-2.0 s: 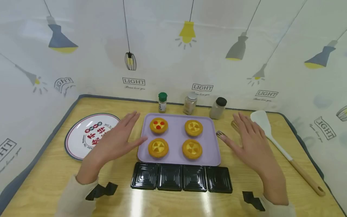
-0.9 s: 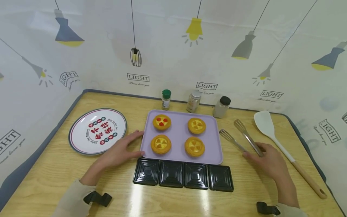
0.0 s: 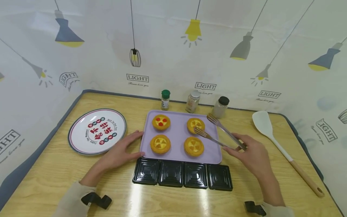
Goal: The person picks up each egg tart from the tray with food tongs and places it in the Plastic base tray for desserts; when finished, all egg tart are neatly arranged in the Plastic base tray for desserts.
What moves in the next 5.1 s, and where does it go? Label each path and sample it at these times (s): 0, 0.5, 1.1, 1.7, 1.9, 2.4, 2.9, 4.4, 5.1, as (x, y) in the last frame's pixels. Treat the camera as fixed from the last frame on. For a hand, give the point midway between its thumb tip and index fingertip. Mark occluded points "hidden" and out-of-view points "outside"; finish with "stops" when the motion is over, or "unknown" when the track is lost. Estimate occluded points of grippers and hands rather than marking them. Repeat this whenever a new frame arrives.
metal food tongs: (221, 135) (215, 134) (216, 133) (189, 148) (177, 162) (172, 169) (173, 169) (176, 128) (180, 129)
egg tart with yellow topping: (196, 126) (196, 126) (197, 125) (164, 141) (147, 160) (145, 170) stops
right hand: (225, 140) (220, 141) (221, 140) (201, 152) (187, 164) (183, 170) (183, 170) (185, 134) (185, 132)

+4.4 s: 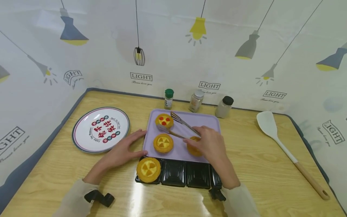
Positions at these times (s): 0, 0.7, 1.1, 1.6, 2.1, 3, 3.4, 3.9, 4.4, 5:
metal food tongs: (181, 128) (183, 129) (195, 139) (201, 171) (205, 176) (206, 176) (202, 156) (188, 144) (184, 147) (185, 148)
egg tart with red berries: (164, 122) (165, 119) (167, 128) (171, 166) (175, 170) stops
right hand: (188, 134) (189, 132) (201, 143) (210, 172) (212, 176) (213, 176) (208, 157) (196, 147) (192, 150) (191, 150)

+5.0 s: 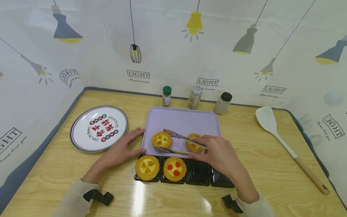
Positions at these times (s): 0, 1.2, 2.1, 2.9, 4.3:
metal food tongs: (183, 145) (229, 163) (228, 178) (233, 170) (219, 151)
egg tart with yellow topping: (162, 140) (195, 151) (199, 170) stops
right hand: (190, 147) (234, 165) (234, 180) (237, 172) (223, 155)

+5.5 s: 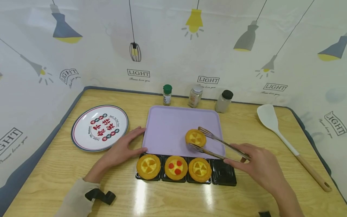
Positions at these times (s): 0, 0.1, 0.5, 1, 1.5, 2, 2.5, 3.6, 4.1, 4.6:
metal food tongs: (220, 148) (224, 148) (254, 164) (257, 178) (257, 179) (256, 180) (256, 180) (259, 147) (253, 134) (252, 134)
egg tart with yellow topping: (196, 139) (198, 138) (222, 151) (224, 165) (223, 167) stops
right hand: (225, 152) (229, 153) (258, 167) (262, 179) (261, 181) (260, 181) (261, 181) (265, 154) (257, 141) (256, 142)

